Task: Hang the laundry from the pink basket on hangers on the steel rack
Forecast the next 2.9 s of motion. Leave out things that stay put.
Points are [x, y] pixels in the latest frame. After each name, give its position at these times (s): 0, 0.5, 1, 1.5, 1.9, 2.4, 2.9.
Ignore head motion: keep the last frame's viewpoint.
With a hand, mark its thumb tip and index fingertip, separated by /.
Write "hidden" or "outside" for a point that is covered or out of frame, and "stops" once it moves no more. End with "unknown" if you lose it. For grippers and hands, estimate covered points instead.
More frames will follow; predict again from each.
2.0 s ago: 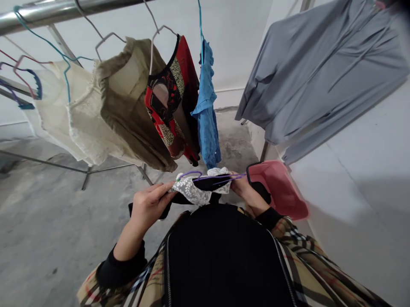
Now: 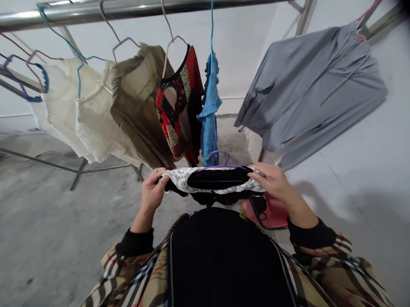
black top with white lace collar: [211, 185] [212, 188] [206, 198] [222, 200] [226, 201] [234, 201] [269, 170]
purple wire hanger: [218, 167] [209, 174] [198, 193] [204, 209] [210, 212] [220, 205] [287, 126]
left hand: [169, 175]/[172, 173] [191, 177]/[191, 182] [215, 199]/[215, 200] [229, 194]/[225, 200] [221, 195]/[223, 194] [213, 199]/[217, 202] [188, 188]/[185, 185]
right hand: [247, 174]/[243, 171] [233, 180]/[230, 175] [224, 191]/[221, 187] [228, 205]/[219, 184] [236, 204]/[234, 198] [254, 197]/[248, 197] [321, 153]/[319, 148]

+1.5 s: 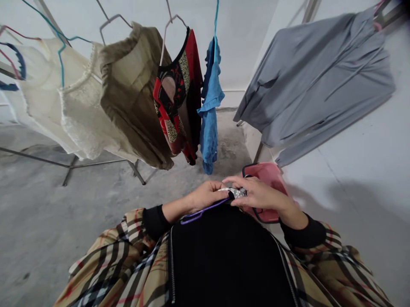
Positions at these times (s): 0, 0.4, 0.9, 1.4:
black top with white lace collar: [224, 200] [228, 200] [237, 200] [271, 168]
purple wire hanger: [206, 209] [212, 211] [222, 205] [292, 123]
left hand: [233, 194]/[227, 200] [224, 194]/[225, 194] [216, 199]/[220, 202] [188, 187]/[185, 184]
right hand: [231, 204]/[221, 183] [238, 203]/[236, 196] [257, 196]/[250, 196] [327, 152]/[324, 146]

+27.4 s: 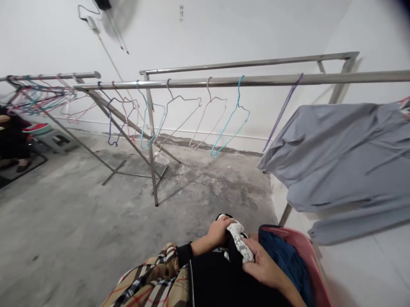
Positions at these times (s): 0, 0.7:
black top with white lace collar: [236, 241] [183, 226]
left hand: [231, 233]/[237, 224] [159, 203]/[160, 197]
right hand: [247, 267]/[235, 256] [213, 234]/[206, 227]

